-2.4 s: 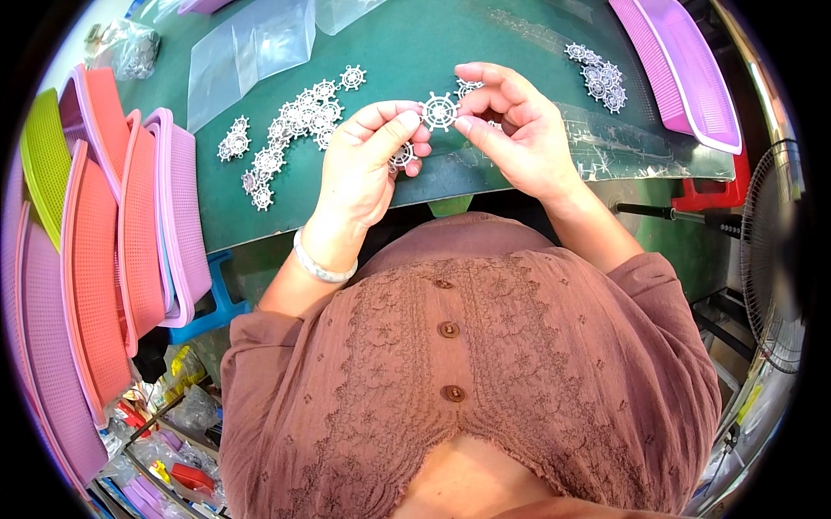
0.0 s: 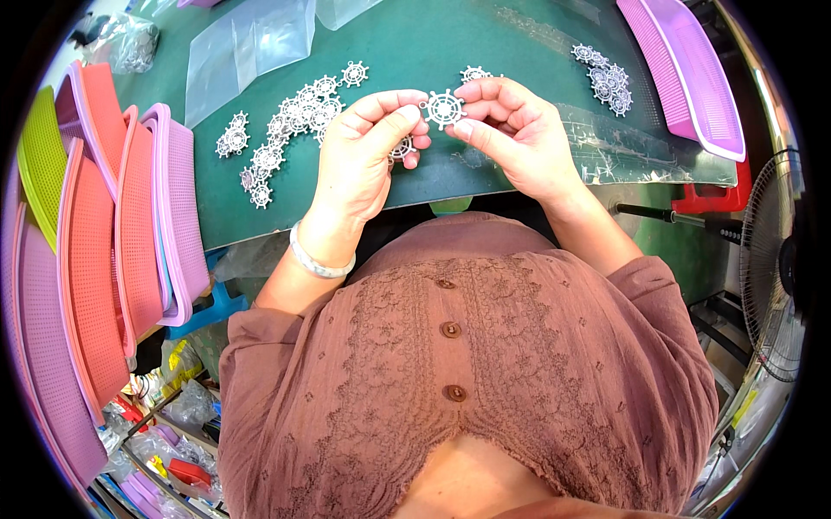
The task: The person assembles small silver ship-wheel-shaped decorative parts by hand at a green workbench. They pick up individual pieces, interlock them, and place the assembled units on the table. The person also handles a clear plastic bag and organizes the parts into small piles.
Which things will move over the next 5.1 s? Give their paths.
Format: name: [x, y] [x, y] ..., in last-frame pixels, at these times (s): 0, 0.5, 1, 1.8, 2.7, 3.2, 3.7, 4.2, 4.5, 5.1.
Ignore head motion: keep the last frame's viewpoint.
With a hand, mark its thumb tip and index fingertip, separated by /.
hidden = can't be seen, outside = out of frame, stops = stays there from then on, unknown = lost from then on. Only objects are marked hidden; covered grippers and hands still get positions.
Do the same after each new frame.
silver ship-wheel charm: [444, 109] [442, 112] [442, 115] [434, 119] [427, 120] [423, 118] outside hidden hidden hidden
small bunch of silver ship-wheel charms: [400, 147] [403, 147] [403, 146] [400, 150] [393, 153] [393, 154] [375, 146] hidden hidden hidden
clear plastic bag of charms: [345, 10] [345, 10] [345, 10] [345, 10] [345, 10] [345, 10] [345, 10] outside outside outside
left hand: [409, 109]/[421, 98] [415, 110]/[420, 102] [415, 111]/[421, 103] [412, 115]/[411, 95] [404, 116]/[406, 95] [397, 119]/[403, 102] [378, 112]/[386, 103] outside outside outside
right hand: [459, 128]/[457, 96] [457, 129]/[455, 99] [465, 118]/[452, 104] [464, 123]/[460, 85] [457, 126]/[452, 82] [455, 122]/[445, 84] outside outside outside outside

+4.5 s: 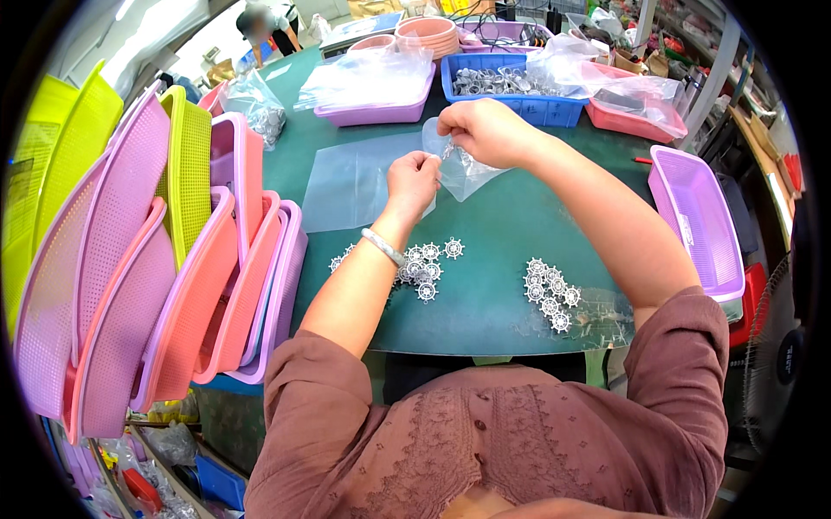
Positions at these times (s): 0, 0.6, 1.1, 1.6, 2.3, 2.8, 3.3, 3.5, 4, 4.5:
small bunch of silver ship-wheel charms: hidden hidden [475, 132] [476, 148] [471, 228] [486, 288] [490, 292] [497, 289] [511, 283] [500, 271]
clear plastic bag of charms: [464, 166] [483, 142] [505, 137] [509, 144] [522, 168] stops
silver ship-wheel charm: hidden hidden hidden hidden hidden hidden [532, 267] [538, 267] [534, 246] [529, 245]
left hand: [439, 157]/[441, 166] [455, 118]/[461, 129] [480, 108]/[483, 111] [486, 100]/[485, 126] [485, 189]/[488, 207] [503, 258]/[506, 266] [509, 266]/[510, 270] [516, 267]/[517, 266] [530, 262]/[531, 265] [513, 246]/[517, 249]
right hand: [459, 135]/[446, 132] [475, 135]/[478, 127] [531, 115]/[523, 112] [527, 128]/[512, 98] [556, 277]/[540, 247] [550, 292]/[530, 263] [539, 270]/[521, 246] [540, 265]/[527, 240] [547, 241]/[541, 221] [541, 254]/[533, 240]

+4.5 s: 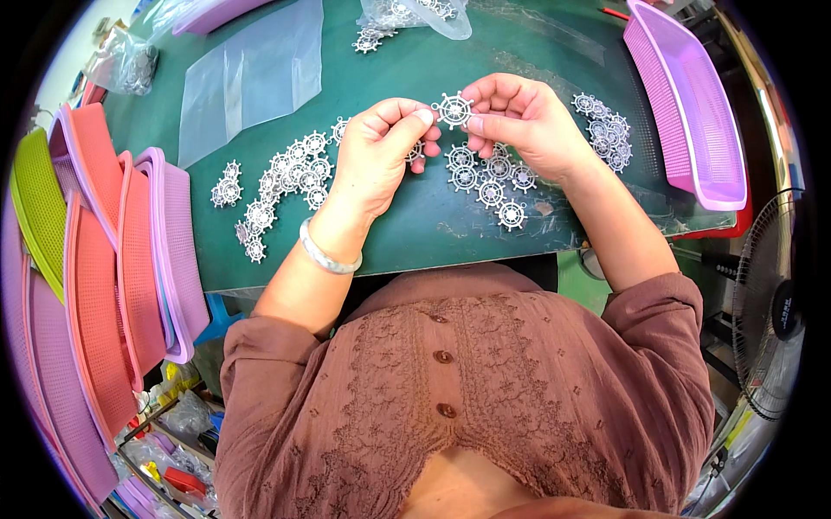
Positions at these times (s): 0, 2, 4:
silver ship-wheel charm: [453, 110] [466, 82] [476, 140]
right hand: [471, 122]/[459, 103] [483, 84]/[474, 77] [494, 150]/[485, 141]

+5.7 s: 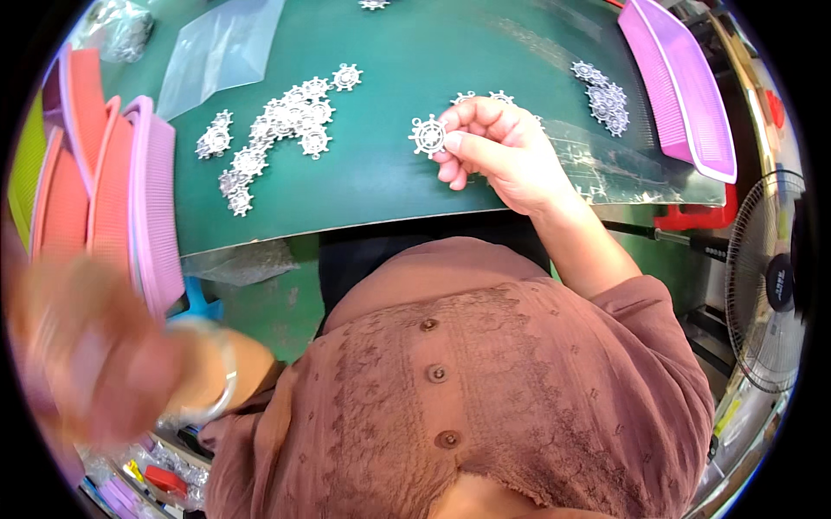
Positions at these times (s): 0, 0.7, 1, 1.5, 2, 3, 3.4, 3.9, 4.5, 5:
silver ship-wheel charm: [428, 135] [410, 142] [407, 143] [406, 143] [406, 142] [408, 148] [413, 146] [414, 149] [412, 141] [412, 141]
right hand: [455, 136]/[447, 130] [432, 143]/[425, 137] [432, 144]/[424, 139] [432, 145]/[421, 140] [435, 142]/[422, 151] [434, 151]/[428, 162] [435, 152]/[432, 157] [441, 154]/[441, 147] stops

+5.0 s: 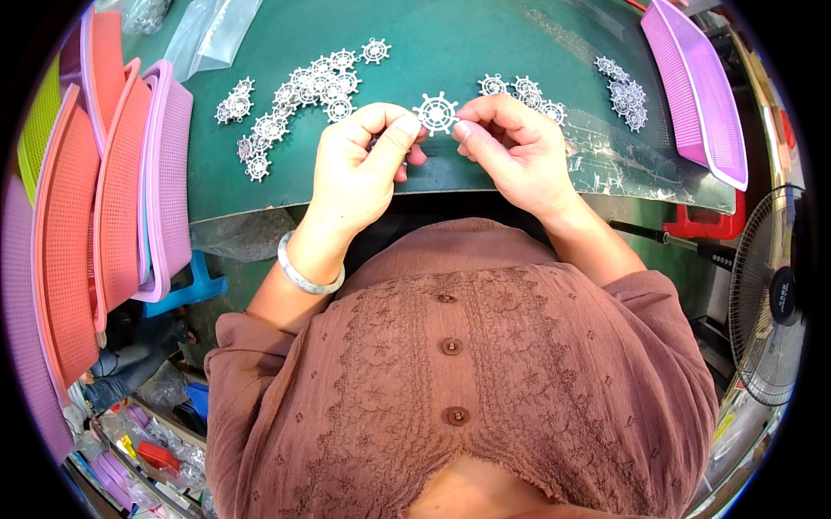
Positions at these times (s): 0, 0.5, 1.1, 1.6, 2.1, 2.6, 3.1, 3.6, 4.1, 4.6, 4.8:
small bunch of silver ship-wheel charms: [405, 158] [405, 157] [403, 162] [387, 157] [372, 152] [359, 148] [400, 139] [413, 160] stops
silver ship-wheel charm: [436, 114] [434, 115] [434, 122] [432, 124] [289, 122] [317, 124] stops
silver ship-wheel charm: hidden hidden hidden hidden [496, 106] [499, 99] [461, 123] [444, 106] [443, 110] stops
left hand: [412, 121]/[423, 128] [410, 118]/[420, 132] [409, 122]/[420, 137] [404, 126]/[413, 138] [302, 108]/[300, 130] [396, 133]/[384, 144] [440, 127]/[439, 118] [424, 115]/[431, 115] [425, 120]/[432, 119] stops
right hand: [460, 129]/[458, 125] [458, 133]/[456, 127] [458, 138]/[456, 132] [459, 138]/[458, 133] [512, 93]/[515, 69] [499, 113]/[500, 64] [482, 120]/[476, 72] [467, 119]/[461, 76] [469, 115]/[459, 80] stops

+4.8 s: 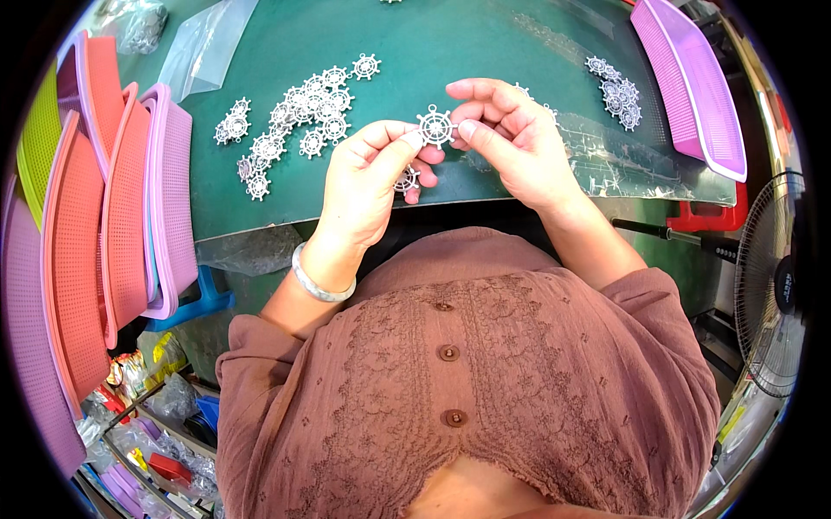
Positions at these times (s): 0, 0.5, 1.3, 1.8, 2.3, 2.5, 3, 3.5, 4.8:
silver ship-wheel charm: [435, 127] [436, 127] [437, 137] [431, 138] [430, 138] [428, 136] [432, 138] [422, 138] [392, 143]
left hand: [411, 133]/[425, 138] [411, 135]/[426, 137] [411, 128]/[429, 139] [402, 125]/[431, 130] [401, 127]/[433, 133] [396, 126]/[436, 132] [398, 127]/[436, 126] [388, 127]/[437, 130] [368, 134]/[419, 142]
right hand: [463, 126]/[449, 94] [462, 130]/[449, 93] [450, 140]/[447, 84] [451, 141]/[444, 86] [447, 146]/[440, 88] [446, 145]/[443, 84] [449, 142]/[445, 85] [444, 143]/[441, 84] [422, 158]/[410, 83]

